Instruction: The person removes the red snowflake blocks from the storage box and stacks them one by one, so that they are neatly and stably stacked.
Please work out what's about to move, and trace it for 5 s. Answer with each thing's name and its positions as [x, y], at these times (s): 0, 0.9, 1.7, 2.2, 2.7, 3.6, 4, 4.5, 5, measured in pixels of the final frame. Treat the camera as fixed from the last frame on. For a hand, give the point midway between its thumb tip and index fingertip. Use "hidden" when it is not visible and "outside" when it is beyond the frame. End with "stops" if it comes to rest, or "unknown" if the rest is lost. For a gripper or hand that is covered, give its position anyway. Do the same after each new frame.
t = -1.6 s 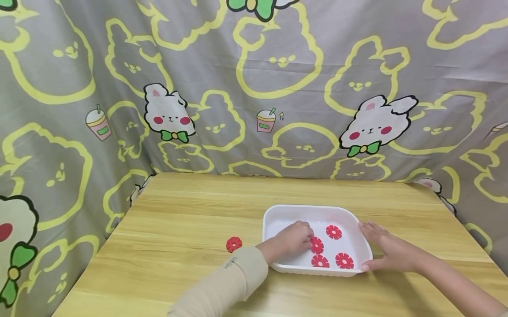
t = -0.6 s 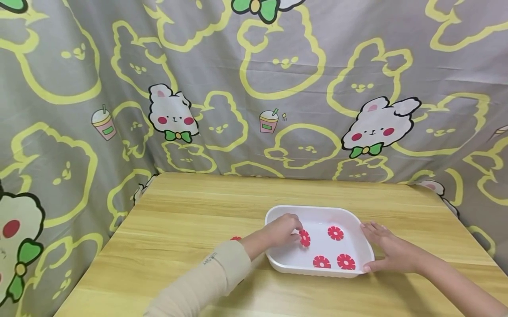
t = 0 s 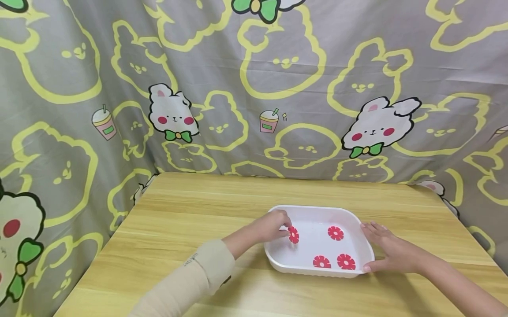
red snowflake block: [293, 234] [270, 227] [248, 231] [238, 240] stops
left hand: [291, 234] [267, 228] [243, 233] [234, 243] [232, 245] [231, 246] [230, 244] [235, 234] [253, 227]

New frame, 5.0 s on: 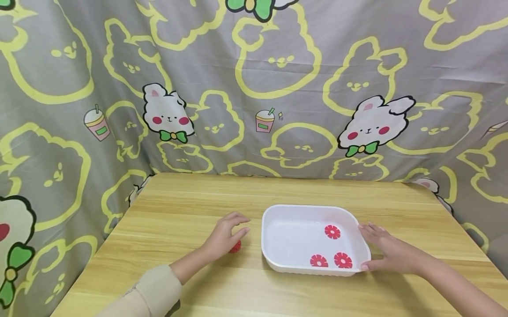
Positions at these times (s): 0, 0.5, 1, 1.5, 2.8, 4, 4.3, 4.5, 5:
red snowflake block: [319, 262] [319, 262] [319, 262] [319, 262] [321, 262] [324, 261] [318, 259] [314, 256] [300, 252]
left hand: [250, 227] [272, 226] [296, 235] [315, 243] [317, 260] [320, 261] [313, 259] [308, 258] [293, 251]

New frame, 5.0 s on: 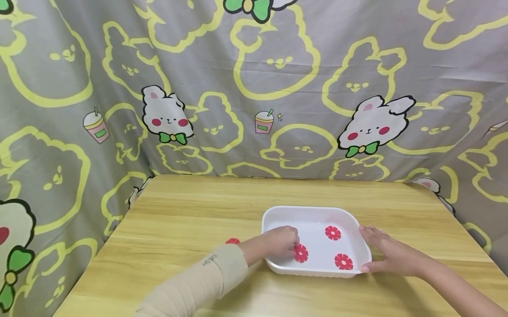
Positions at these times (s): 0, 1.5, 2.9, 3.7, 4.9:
red snowflake block: [300, 254] [273, 234] [238, 236] [233, 244] [233, 245]
left hand: [294, 253] [271, 235] [235, 239] [229, 247] [227, 247]

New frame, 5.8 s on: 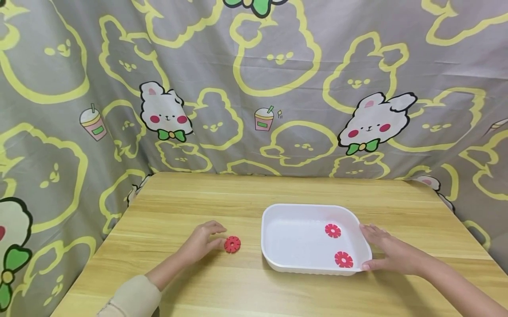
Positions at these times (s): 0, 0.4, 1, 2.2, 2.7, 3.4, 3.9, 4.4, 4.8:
red snowflake block: [344, 260] [344, 260] [344, 260] [344, 260] [344, 260] [344, 261] [343, 261] [333, 257] [323, 255]
left hand: [226, 238] [238, 228] [268, 227] [329, 247] [339, 256] [339, 260] [338, 260] [327, 259] [317, 255]

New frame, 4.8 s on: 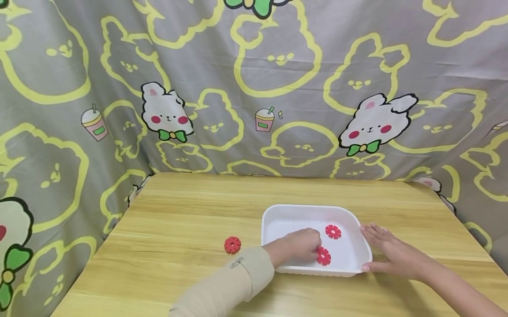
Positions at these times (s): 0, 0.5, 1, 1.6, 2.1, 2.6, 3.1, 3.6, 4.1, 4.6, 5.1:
red snowflake block: [323, 256] [311, 254] [301, 252] [295, 244] [283, 236] [273, 230] [261, 230] [242, 232] [234, 240] [232, 243] [232, 244]
left hand: [317, 256] [304, 253] [297, 250] [292, 243] [280, 235] [270, 230] [257, 231] [239, 234] [230, 242] [226, 247] [226, 247]

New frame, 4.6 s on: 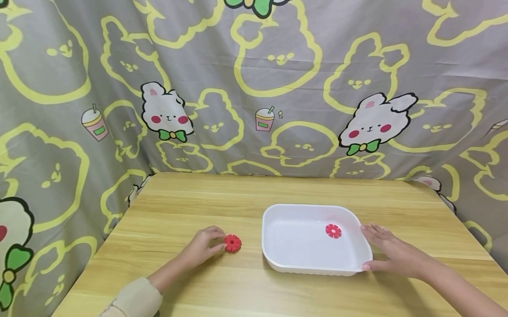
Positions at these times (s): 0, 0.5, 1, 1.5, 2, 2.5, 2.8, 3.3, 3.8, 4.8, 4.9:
left hand: [226, 246] [227, 246] [228, 246] [227, 245] [230, 232] [247, 223] [260, 220] [287, 220] [306, 220] [333, 216] [334, 219]

